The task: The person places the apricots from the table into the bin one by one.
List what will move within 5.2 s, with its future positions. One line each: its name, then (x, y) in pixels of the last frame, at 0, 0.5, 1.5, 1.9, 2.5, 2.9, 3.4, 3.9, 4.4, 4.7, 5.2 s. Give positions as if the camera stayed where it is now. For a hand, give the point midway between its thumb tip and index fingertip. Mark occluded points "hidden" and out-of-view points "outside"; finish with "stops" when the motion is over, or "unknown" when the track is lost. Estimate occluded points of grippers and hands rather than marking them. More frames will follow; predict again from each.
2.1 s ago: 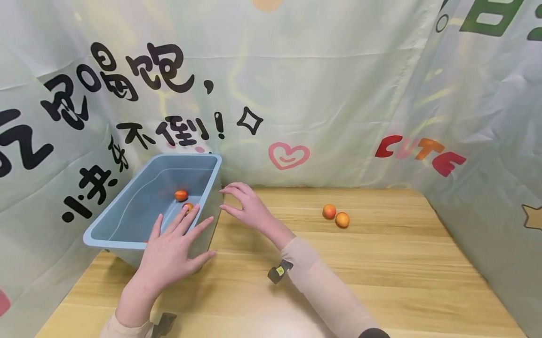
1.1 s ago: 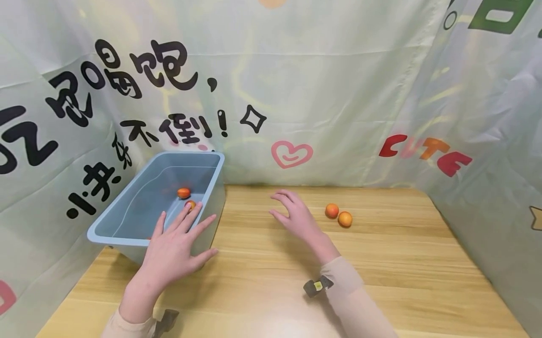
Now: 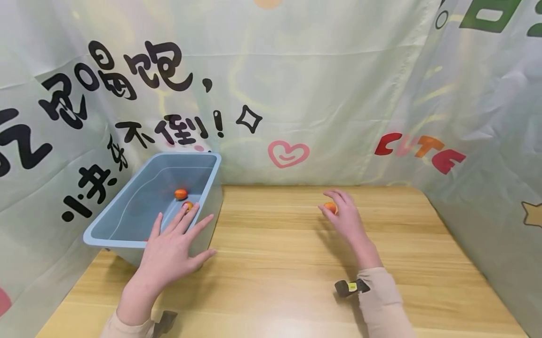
yellow-orange apricot: (341, 218) (341, 218) (342, 218) (341, 216) (333, 207) (320, 206) (302, 210) (285, 209) (268, 207) (257, 205) (241, 195)
right hand: (327, 201) (342, 204) (345, 216) (344, 214) (336, 207) (322, 207) (304, 211) (287, 211) (270, 209) (259, 207) (243, 198)

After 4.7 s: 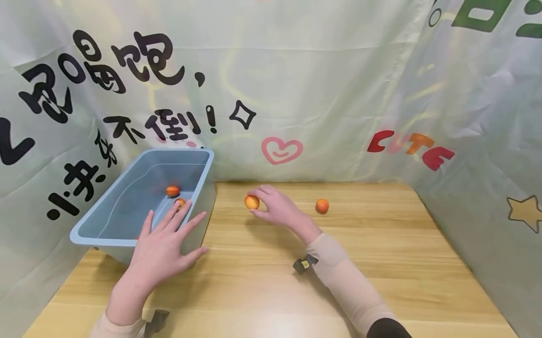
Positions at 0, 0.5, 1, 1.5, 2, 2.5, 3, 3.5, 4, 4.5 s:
yellow-orange apricot: (252, 202) (235, 193) (220, 185) (206, 179) (196, 178) (191, 179) (190, 180) hidden hidden hidden
right hand: (253, 204) (236, 195) (220, 186) (206, 180) (195, 179) (190, 179) (190, 180) (191, 180) (195, 183) (207, 192)

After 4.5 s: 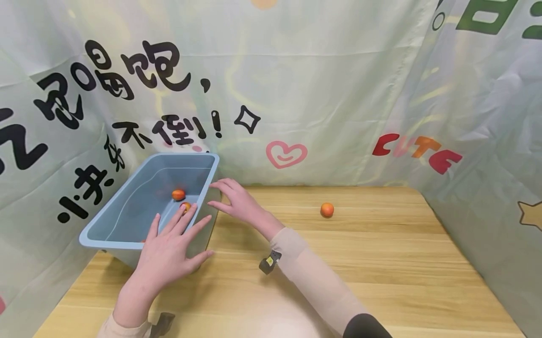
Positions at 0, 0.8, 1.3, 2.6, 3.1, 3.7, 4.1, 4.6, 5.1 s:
red-orange apricot: (327, 210) (327, 210) (327, 210) (327, 210) (327, 210) (327, 209) (325, 206) (316, 198) (298, 192)
right hand: (212, 195) (248, 210) (273, 208) (324, 201) (333, 207) (332, 209) (330, 206) (320, 200) (303, 194)

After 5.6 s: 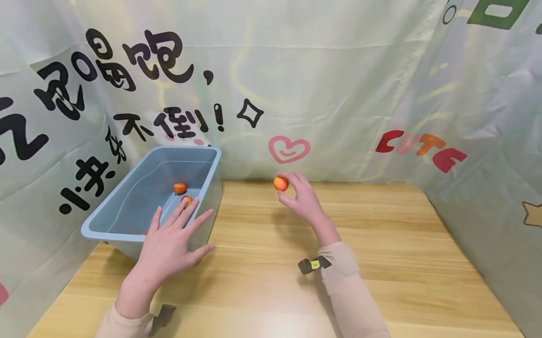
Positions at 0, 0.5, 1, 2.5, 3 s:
red-orange apricot: (281, 183) (256, 177) (233, 174) hidden hidden
right hand: (283, 185) (257, 178) (233, 175) (202, 175) (210, 179)

